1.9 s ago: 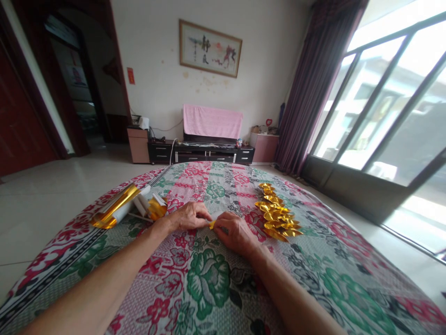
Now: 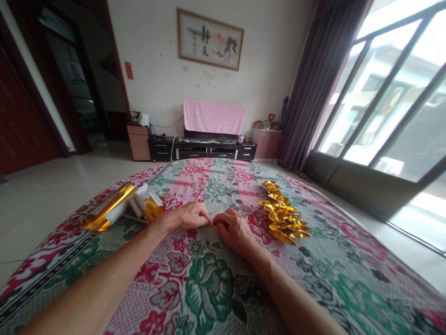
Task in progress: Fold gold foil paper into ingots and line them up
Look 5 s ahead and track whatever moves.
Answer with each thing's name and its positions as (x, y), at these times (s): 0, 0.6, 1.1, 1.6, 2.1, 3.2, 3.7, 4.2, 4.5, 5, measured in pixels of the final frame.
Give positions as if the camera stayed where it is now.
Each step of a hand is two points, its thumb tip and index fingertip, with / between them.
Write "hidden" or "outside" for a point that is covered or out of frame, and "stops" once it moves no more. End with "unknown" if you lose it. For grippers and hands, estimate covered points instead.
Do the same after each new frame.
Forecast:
small gold foil paper with white backing: (213, 224) (214, 224) (217, 223) (218, 223) (218, 224) (218, 225) (216, 225) (216, 224) (214, 223) (220, 216)
left hand: (206, 223)/(205, 228) (208, 222)/(205, 228) (212, 221)/(206, 226) (212, 221)/(205, 225) (212, 221)/(204, 223) (213, 222)/(204, 224) (215, 220)/(204, 224) (211, 223)/(205, 223) (206, 223)/(204, 224) (211, 223)/(210, 220)
right hand: (220, 223)/(214, 223) (220, 220)/(217, 225) (226, 222)/(223, 224) (225, 224)/(222, 226) (226, 226)/(218, 227) (225, 224)/(218, 226) (222, 225)/(214, 224) (222, 224)/(215, 225) (222, 224)/(215, 225) (233, 214)/(227, 205)

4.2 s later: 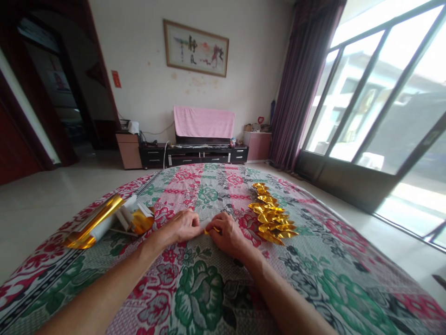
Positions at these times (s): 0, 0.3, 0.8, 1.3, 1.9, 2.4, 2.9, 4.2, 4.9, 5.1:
small gold foil paper with white backing: (207, 230) (205, 229) (211, 222) (211, 221) (210, 222) (211, 219) (211, 219) (208, 229) stops
left hand: (202, 229)/(196, 230) (196, 230)/(195, 232) (201, 230)/(201, 227) (196, 225)/(201, 226) (193, 226)/(201, 228) (198, 225)/(203, 224) (203, 219)/(202, 213) (204, 219)/(210, 220) (206, 221)/(209, 224) (206, 221)/(209, 225)
right hand: (212, 230)/(206, 231) (213, 230)/(206, 231) (224, 219)/(217, 211) (220, 224)/(216, 212) (219, 225)/(212, 214) (214, 225)/(212, 209) (216, 225)/(212, 209) (219, 231)/(209, 228) (218, 231)/(209, 229) (218, 235)/(205, 236)

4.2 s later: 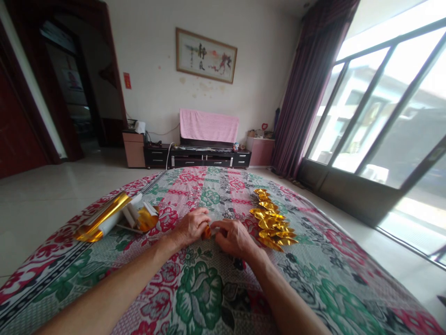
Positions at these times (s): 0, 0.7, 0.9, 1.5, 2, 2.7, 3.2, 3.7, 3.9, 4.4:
left hand: (206, 222)/(212, 223) (208, 223)/(211, 227) (208, 223)/(210, 228) (203, 226)/(207, 230) (201, 234)/(207, 236) (204, 231)/(206, 235) (201, 234)/(206, 236) (203, 236)/(206, 239) (203, 236)/(206, 239) (204, 233)/(205, 236)
right hand: (221, 234)/(210, 230) (219, 234)/(211, 231) (219, 238)/(207, 238) (215, 238)/(205, 240) (216, 239)/(206, 241) (212, 242)/(207, 240) (211, 240)/(207, 241) (214, 236)/(208, 239) stops

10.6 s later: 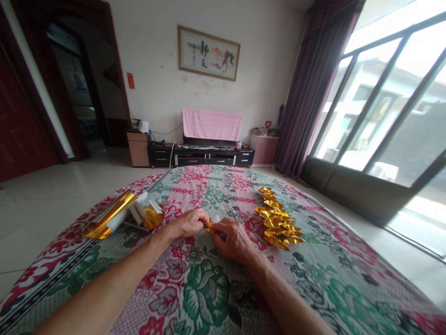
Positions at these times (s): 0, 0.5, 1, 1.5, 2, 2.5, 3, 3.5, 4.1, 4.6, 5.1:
left hand: (199, 225)/(208, 229) (198, 226)/(208, 229) (197, 226)/(208, 229) (198, 226)/(208, 229) (210, 227)/(207, 229) (210, 225)/(213, 226) (209, 225)/(213, 227) (211, 229)/(213, 228) (211, 231)/(211, 232) (211, 233)/(211, 232) (210, 236)/(211, 230)
right hand: (217, 236)/(209, 233) (215, 238)/(207, 232) (215, 237)/(205, 231) (218, 233)/(210, 231) (224, 229)/(217, 218) (220, 229)/(217, 231) (223, 231)/(213, 227) (221, 231)/(214, 228) (222, 230)/(214, 228) (222, 230)/(215, 229) (211, 225)/(216, 227)

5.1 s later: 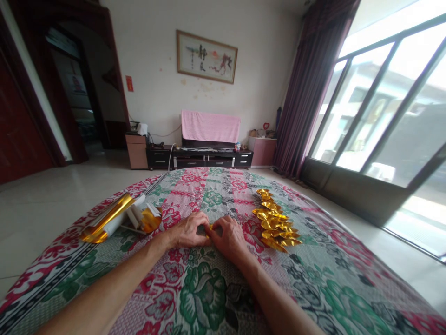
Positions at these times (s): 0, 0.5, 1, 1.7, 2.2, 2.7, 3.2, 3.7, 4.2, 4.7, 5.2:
small gold foil paper with white backing: (208, 230) (209, 230) (209, 231) (210, 229) (210, 228) (210, 227) (212, 230) (216, 226) stops
left hand: (207, 239)/(209, 233) (207, 229)/(211, 225) (202, 225)/(208, 224) (207, 237)/(208, 231) (208, 236)/(206, 230) (206, 236)/(209, 233) (207, 235)/(210, 232) (209, 232)/(212, 229) (213, 231)/(214, 230) (211, 228)/(216, 232) (212, 224)/(215, 228)
right hand: (209, 227)/(214, 229) (211, 231)/(214, 229) (212, 231)/(214, 229) (217, 230)/(213, 229) (219, 230)/(213, 229) (216, 229)/(212, 229) (220, 226)/(216, 222) (225, 227)/(215, 218) (223, 228)/(216, 216) (227, 236)/(217, 226) (226, 238)/(217, 231)

